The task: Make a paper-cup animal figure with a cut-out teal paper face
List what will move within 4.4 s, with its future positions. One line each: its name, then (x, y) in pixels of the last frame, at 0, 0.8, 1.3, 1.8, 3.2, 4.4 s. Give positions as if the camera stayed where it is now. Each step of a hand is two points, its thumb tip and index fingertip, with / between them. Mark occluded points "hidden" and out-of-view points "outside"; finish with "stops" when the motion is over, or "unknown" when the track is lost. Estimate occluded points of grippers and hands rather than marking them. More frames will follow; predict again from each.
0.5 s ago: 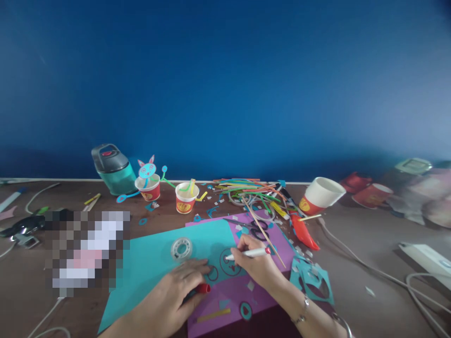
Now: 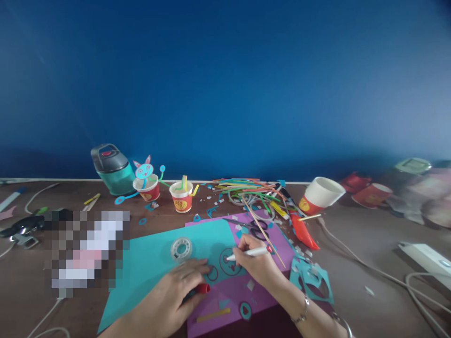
white marker with red end: (249, 253) (249, 254) (249, 254) (248, 254) (260, 243) (245, 260)
red marker cap: (203, 289) (202, 289) (203, 288) (203, 288) (209, 300) (210, 301)
left hand: (205, 295)/(208, 295) (204, 296)/(209, 296) (204, 296)/(209, 295) (204, 295)/(209, 295) (202, 300)/(210, 302) (202, 302)/(202, 308)
right hand: (235, 250)/(241, 257) (236, 249)/(242, 257) (235, 249)/(242, 257) (234, 250)/(242, 257) (246, 232)/(250, 245) (228, 254)/(237, 261)

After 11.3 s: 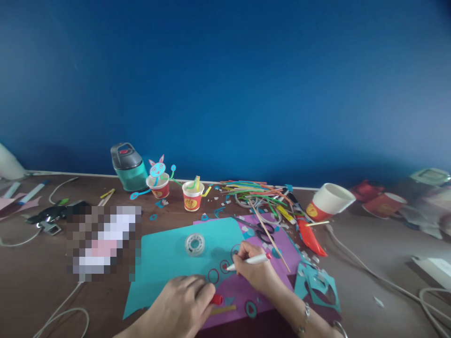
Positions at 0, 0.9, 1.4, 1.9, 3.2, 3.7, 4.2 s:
right hand: (236, 257)/(242, 265) (231, 261)/(238, 268) stops

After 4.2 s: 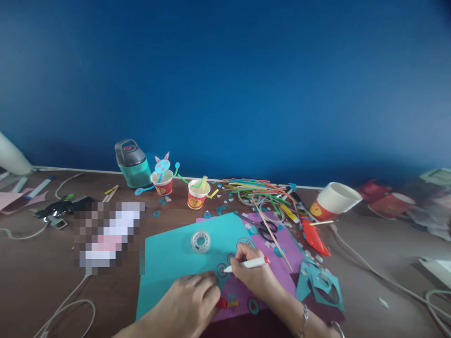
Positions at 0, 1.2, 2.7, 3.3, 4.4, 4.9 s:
white marker with red end: (247, 265) (245, 264) (256, 255) (254, 270) (253, 261) (263, 250)
red marker cap: (222, 303) (222, 303) (221, 296) (215, 274) (201, 252) (199, 246)
large teal paper sheet: (194, 263) (194, 263) (194, 263) (194, 263) (196, 259) (208, 254)
left hand: (211, 305)/(216, 305) (211, 303)/(216, 304) (214, 296)/(217, 299) (217, 276)/(216, 277) (201, 255)/(203, 266) (200, 246)/(204, 260)
right hand: (233, 259)/(241, 266) (231, 259)/(240, 267) (243, 245)/(251, 257) (234, 264)/(242, 270) (239, 250)/(235, 254) (247, 239)/(247, 249)

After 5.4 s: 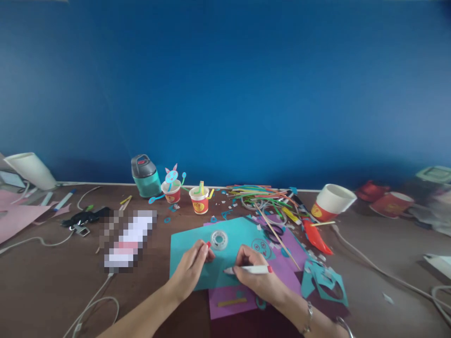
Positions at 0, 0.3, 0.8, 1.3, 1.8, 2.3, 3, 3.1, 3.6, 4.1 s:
white marker with red end: (249, 269) (246, 274) (244, 275) (240, 276) (240, 276) (238, 276) (236, 271) (236, 270) (236, 269) (239, 272)
left hand: (208, 246)/(214, 258) (208, 244)/(213, 258) (209, 244)/(214, 258) (208, 244)/(213, 258) (208, 244)/(214, 258) (204, 240)/(206, 255) stops
right hand: (234, 267)/(242, 270) (232, 273)/(239, 276) (229, 276)/(238, 280) (225, 278)/(234, 281) (225, 279)/(233, 281) (224, 278)/(233, 279) (219, 270)/(229, 274) (219, 268)/(229, 273) (221, 267)/(229, 272) (226, 270)/(232, 275)

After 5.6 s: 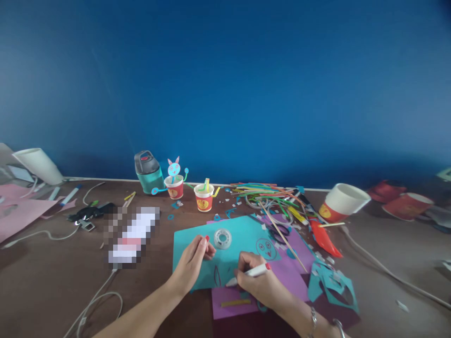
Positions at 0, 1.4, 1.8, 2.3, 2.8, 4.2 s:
white marker with red end: (249, 274) (245, 266) (245, 266) (246, 268) (249, 270) (249, 273)
right hand: (237, 272)/(244, 278) (230, 263)/(239, 269) (229, 262)/(239, 269) (233, 264)/(240, 270) (237, 266)/(243, 271) (236, 272)/(243, 278)

